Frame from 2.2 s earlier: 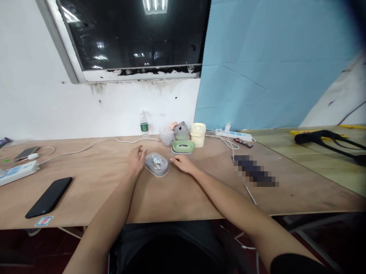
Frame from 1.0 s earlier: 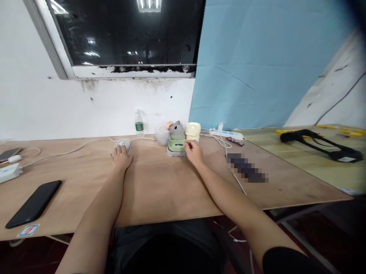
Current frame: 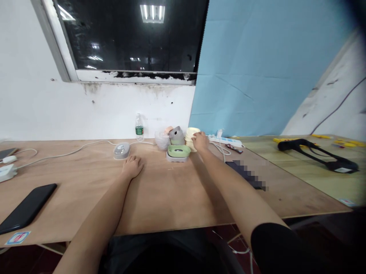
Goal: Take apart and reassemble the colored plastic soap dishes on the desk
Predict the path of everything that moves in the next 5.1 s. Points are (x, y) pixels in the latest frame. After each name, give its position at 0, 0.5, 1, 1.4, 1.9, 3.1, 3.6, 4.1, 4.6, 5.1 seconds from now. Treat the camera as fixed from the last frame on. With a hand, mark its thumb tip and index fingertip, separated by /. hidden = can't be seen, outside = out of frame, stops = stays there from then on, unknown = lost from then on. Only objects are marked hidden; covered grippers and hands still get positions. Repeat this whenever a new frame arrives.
cream soap dish base: (192, 132) (156, 156) (153, 175) (159, 180) stops
green soap dish tray: (179, 151) (179, 151) (178, 150) (178, 150) (160, 161) (159, 173) stops
clear soap dish lid: hidden hidden hidden hidden hidden hidden (163, 136) (159, 154) (158, 164) (158, 166)
left hand: (143, 164)/(141, 160) (136, 150)/(140, 153) (152, 162)/(151, 161) (158, 162)/(156, 159) (152, 162)/(150, 150) (151, 167)/(152, 167) (151, 167)/(152, 167) (148, 160)/(145, 151) (151, 159)/(148, 157) (151, 161)/(147, 167)
right hand: (193, 138)/(193, 136) (172, 161)/(166, 159) (177, 158)/(171, 153) (183, 156)/(184, 152) (169, 164)/(168, 155) (166, 163)/(165, 163) (166, 140)/(167, 135) unknown

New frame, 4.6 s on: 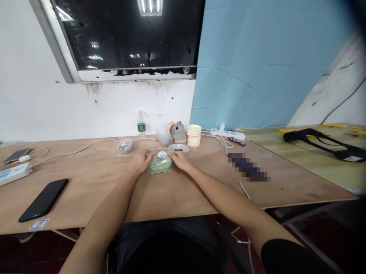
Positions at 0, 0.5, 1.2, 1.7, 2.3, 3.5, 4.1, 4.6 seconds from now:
green soap dish tray: (160, 165) (160, 164) (158, 159) (121, 141) (125, 143) stops
clear soap dish lid: (161, 158) (160, 161) (158, 156) (121, 138) (125, 140) stops
gray soap dish tray: (179, 148) (179, 148) (179, 148) (179, 148) (179, 148) (153, 154) (150, 150) (151, 149)
cream soap dish base: (194, 128) (194, 128) (194, 128) (194, 128) (194, 128) (194, 132) (194, 130) (160, 163)
left hand: (153, 154)/(150, 152) (154, 155)/(151, 162) (155, 169)/(153, 150) (128, 147)/(112, 139) (138, 148)/(124, 140) (154, 159)/(148, 154) (152, 157)/(146, 149) (140, 147)/(144, 150)
right hand: (168, 152)/(173, 161) (167, 154)/(173, 164) (170, 151)/(173, 162) (167, 157)/(173, 163) (170, 154)/(171, 157) (189, 138)/(190, 134) (195, 136)/(194, 133) (173, 160)/(165, 158)

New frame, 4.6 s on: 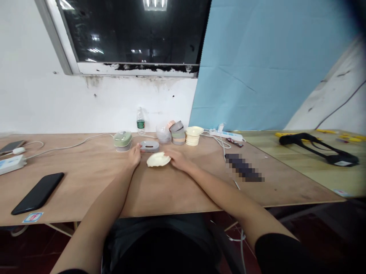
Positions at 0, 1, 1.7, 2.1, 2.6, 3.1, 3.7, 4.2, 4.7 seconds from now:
gray soap dish tray: (149, 145) (149, 145) (153, 145) (161, 156) (160, 159) stops
cream soap dish base: (158, 160) (158, 164) (160, 160) (160, 166) stops
left hand: (139, 144)/(142, 146) (149, 154)/(145, 147) (150, 153)/(146, 146) (156, 160)/(152, 155) (155, 158)/(153, 153) stops
right hand: (171, 158)/(164, 156) (165, 166)/(160, 158) (165, 164)/(165, 151) (167, 158)/(166, 149) (167, 162)/(165, 151) (166, 166)/(164, 152) (163, 133)/(161, 128) (164, 135)/(164, 133) (162, 129)/(164, 130)

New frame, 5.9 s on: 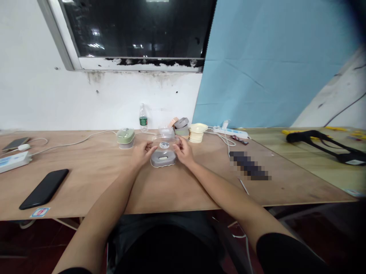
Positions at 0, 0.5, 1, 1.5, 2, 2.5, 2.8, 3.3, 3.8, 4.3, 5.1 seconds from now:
gray soap dish tray: (164, 158) (163, 160) (163, 159) (164, 159) (163, 154) (156, 150) (150, 140) (125, 131) stops
clear soap dish lid: (164, 144) (163, 154) (163, 154) (164, 153) (163, 151) (155, 147) (150, 137) (125, 127) stops
cream soap dish base: (198, 128) (198, 128) (198, 128) (198, 128) (198, 128) (198, 128) (198, 128) (198, 128) (198, 128) (199, 127) (199, 138)
left hand: (155, 147)/(152, 144) (156, 151)/(149, 160) (155, 151)/(151, 156) (158, 153)/(158, 149) (160, 161)/(156, 147) (156, 159)/(149, 143) (150, 150)/(144, 133) (131, 133)/(115, 124) (156, 152)/(151, 141) (160, 159)/(157, 155) (159, 160)/(157, 155)
right hand: (174, 145)/(175, 137) (170, 148)/(169, 151) (169, 149)/(170, 154) (170, 146)/(171, 154) (172, 145)/(172, 151) (169, 153)/(169, 152) (169, 153)/(170, 153) (170, 153)/(170, 153) (182, 140)/(183, 136) (193, 140)/(197, 132) (203, 137)/(210, 131)

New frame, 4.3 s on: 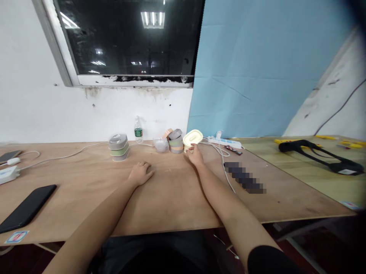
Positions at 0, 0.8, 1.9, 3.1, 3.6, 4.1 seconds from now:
cream soap dish base: (193, 138) (193, 149) (161, 174) (154, 177) stops
pink soap dish tray: (168, 133) (168, 133) (167, 133) (152, 160) (156, 168) (157, 170)
left hand: (154, 171)/(151, 166) (153, 173)/(151, 167) (156, 173)/(155, 167) (147, 163)/(140, 148) (145, 163)/(146, 164) (147, 165)/(146, 168)
right hand: (187, 151)/(190, 143) (197, 148)/(203, 142) (166, 130)/(165, 130) (161, 156)/(164, 158) (163, 160)/(164, 159) (162, 149)/(163, 143)

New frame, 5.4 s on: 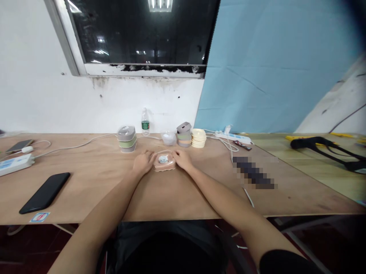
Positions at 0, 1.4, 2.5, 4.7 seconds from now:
pink soap dish tray: (165, 163) (147, 150) (144, 146) (142, 148)
clear soap dish lid: (164, 158) (147, 147) (144, 143) (141, 144)
cream soap dish base: (199, 133) (199, 133) (198, 134) (171, 167)
left hand: (156, 154)/(155, 152) (144, 156)/(142, 146) (142, 151)/(142, 144) (170, 170)/(169, 165)
right hand: (172, 151)/(173, 157) (171, 155)/(172, 155) (199, 140)/(201, 134) unknown

